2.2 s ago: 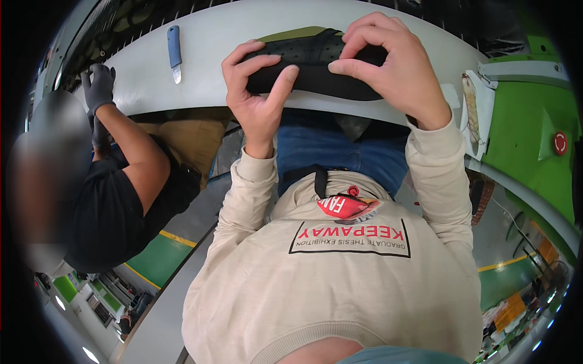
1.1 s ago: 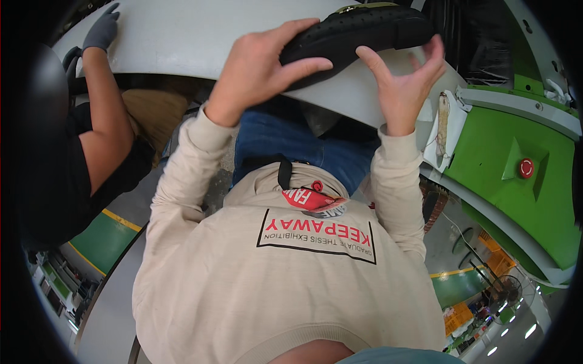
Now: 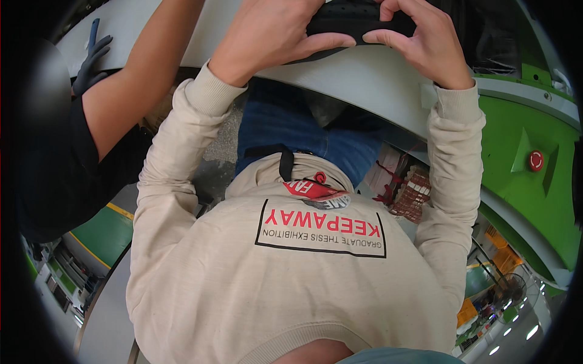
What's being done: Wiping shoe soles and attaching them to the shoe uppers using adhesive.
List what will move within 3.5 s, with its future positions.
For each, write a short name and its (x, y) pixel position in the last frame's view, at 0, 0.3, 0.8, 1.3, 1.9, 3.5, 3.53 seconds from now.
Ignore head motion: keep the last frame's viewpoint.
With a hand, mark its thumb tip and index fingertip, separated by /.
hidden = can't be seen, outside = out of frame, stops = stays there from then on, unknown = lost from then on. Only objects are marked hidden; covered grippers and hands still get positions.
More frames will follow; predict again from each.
black and olive shoe with sole attached: (351, 23) (362, 31) (370, 37) (366, 37) (325, 44) (342, 46) (343, 49)
left hand: (349, 39)/(313, 16) (360, 39)/(316, 21) (368, 38)/(326, 27) (354, 56)/(335, 25) (296, 73)/(290, 40) (286, 18)/(287, 42) (290, 26)/(291, 46)
right hand: (375, 38)/(398, 16) (382, 38)/(401, 13) (385, 37)/(394, 12) (383, 53)/(390, 24) (328, 63)/(326, 26) (388, 63)/(402, 34) (390, 65)/(405, 37)

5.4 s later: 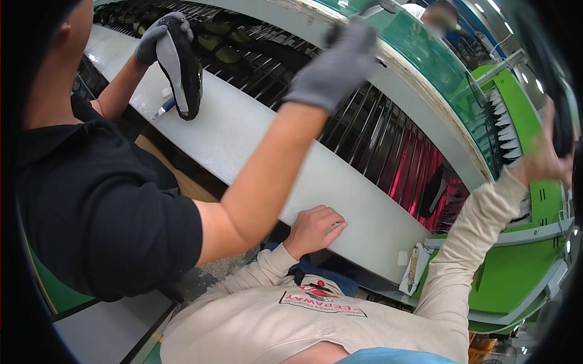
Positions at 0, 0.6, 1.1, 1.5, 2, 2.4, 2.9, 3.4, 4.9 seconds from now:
black and olive buckled shoe upper: (435, 191) (435, 191) (435, 191) (435, 191) (435, 191) (435, 191) (435, 191) (423, 193) (357, 209)
left hand: (342, 225)/(339, 224) (336, 220)/(333, 219) (337, 221)/(336, 220) (334, 219)/(332, 219) (341, 211)/(336, 210) (399, 199)/(397, 194) (421, 215)/(429, 203) (412, 195)/(412, 194) (384, 164)/(381, 163)

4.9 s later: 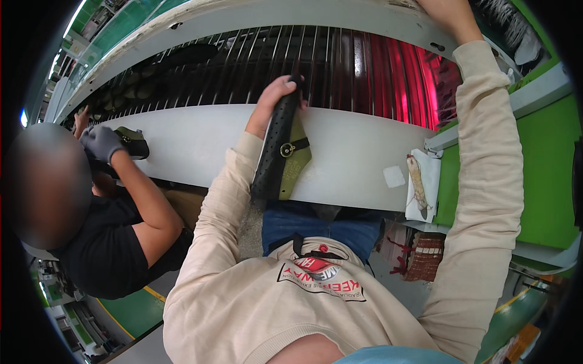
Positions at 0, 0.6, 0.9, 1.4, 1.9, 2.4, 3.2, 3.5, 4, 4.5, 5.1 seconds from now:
black and olive buckled shoe upper: (283, 146) (321, 153) (343, 150) (348, 153) (324, 141) (316, 144) (324, 155) (322, 147) (330, 152) (354, 162) (313, 150)
black rubber sole: hidden hidden hidden hidden hidden (376, 116) (357, 165) stops
tape-wrapped pointed applicator tool: (416, 182) (416, 182) (416, 182) (416, 182) (416, 182) (416, 182) (415, 174) (414, 172) (435, 170) (529, 191) (516, 182)
left hand: (296, 81)/(307, 80) (344, 122)/(307, 64) (375, 145)/(360, 97) (376, 143)/(365, 106) (353, 118)/(346, 78) (347, 118)/(346, 89) (316, 113)/(330, 98) (329, 115)/(333, 80) (283, 109)/(298, 86) (303, 116)/(318, 89) (331, 129)/(322, 93)
right hand: outside outside outside outside outside (376, 149)/(386, 122) (409, 161)/(422, 150) (411, 175)/(422, 166) (426, 170)/(432, 163) (476, 146)/(449, 118) (521, 68)/(425, 90)

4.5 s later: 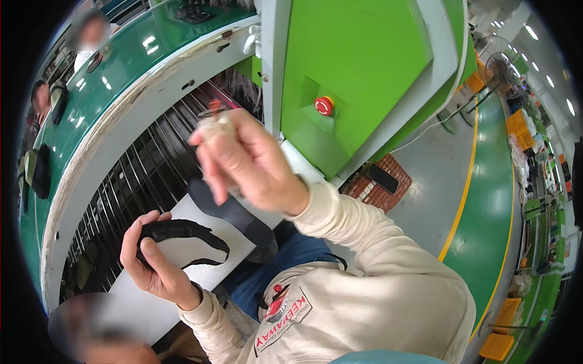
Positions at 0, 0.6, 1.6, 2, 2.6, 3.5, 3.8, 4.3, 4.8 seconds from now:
black and olive buckled shoe upper: (184, 244) (162, 259) (146, 249) (161, 242) (163, 253) (167, 250) (164, 250) (137, 257) (146, 258)
black rubber sole: (232, 214) (232, 214) (232, 214) (232, 214) (232, 214) (230, 213) (198, 194) (179, 245) (178, 250)
tape-wrapped pointed applicator tool: (221, 141) (89, 257) (63, 259) (60, 296) (282, 174) (283, 180) stops
left hand: (142, 248)/(133, 224) (158, 239)/(133, 226) (138, 221)/(118, 208) (146, 212)/(126, 198) (140, 226)/(130, 209) (145, 224)/(133, 210) (140, 227)/(130, 212) (105, 276)/(123, 207) (97, 289)/(126, 207)
right hand: (216, 144)/(195, 147) (102, 130)/(100, 228) (41, 168)/(67, 208) (46, 147)/(81, 191) (282, 178)/(279, 161) (215, 213)/(209, 183) (197, 185)/(201, 186) (192, 245)/(193, 241) (189, 251)/(200, 248)

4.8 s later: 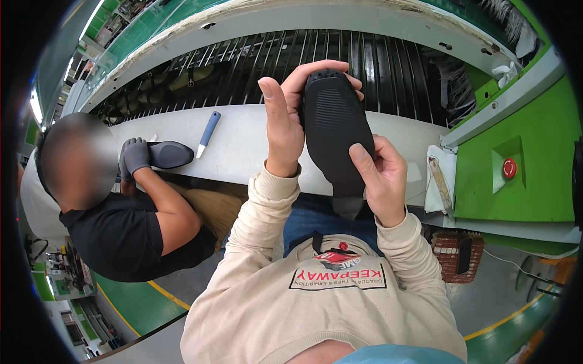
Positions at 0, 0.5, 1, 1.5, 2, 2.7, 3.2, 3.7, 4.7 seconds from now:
black and olive buckled shoe upper: (323, 114) (322, 114) (320, 111) (319, 115) (317, 118) (324, 120) (322, 121) (333, 126) (340, 143)
black rubber sole: (339, 138) (336, 135) (335, 127) (333, 131) (332, 134) (333, 138) (330, 138) (338, 149) (345, 166)
left hand: (245, 82)/(342, 66) (243, 81)/(340, 65) (245, 75)/(337, 63) (245, 79)/(336, 66) (275, 77)/(332, 66) (323, 93)/(337, 71) (322, 92)/(335, 72) (339, 109)/(351, 87) (354, 154)/(357, 115)
right hand: (352, 149)/(356, 157) (351, 145)/(353, 150) (349, 140)/(353, 148) (349, 142)/(354, 151) (348, 144)/(352, 153) (350, 148)/(352, 153) (350, 148)/(352, 154) (369, 123)/(366, 132) (359, 147)/(370, 156)

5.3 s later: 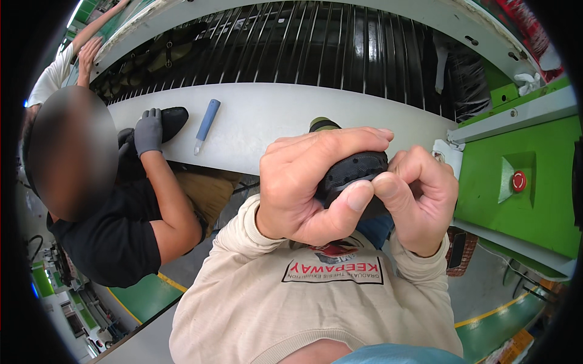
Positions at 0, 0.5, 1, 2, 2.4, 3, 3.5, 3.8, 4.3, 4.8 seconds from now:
black and olive buckled shoe upper: (351, 166) (336, 119) (333, 111) (319, 125) (312, 142) (299, 139) (315, 127) (336, 129) (342, 108) (329, 111)
black rubber sole: (366, 196) (365, 132) (362, 118) (319, 154) (304, 172) (292, 170) (314, 148) (363, 151) (407, 182) (394, 176)
left hand: (362, 183)/(373, 136) (309, 72)/(368, 58) (308, 49)/(359, 49) (285, 131)/(303, 92) (292, 164)/(273, 112) (258, 142)/(260, 119) (243, 158)/(254, 148) (298, 144)/(289, 125) (370, 134)/(325, 46) (360, 136)/(314, 55)
right hand: (367, 182)/(389, 192) (372, 94)/(381, 109) (354, 80)/(369, 77) (335, 148)/(354, 140) (309, 167)/(333, 155) (292, 157)/(330, 151) (373, 142)/(372, 122) (382, 107)/(385, 93) (359, 182)/(406, 137) (358, 162)/(385, 155)

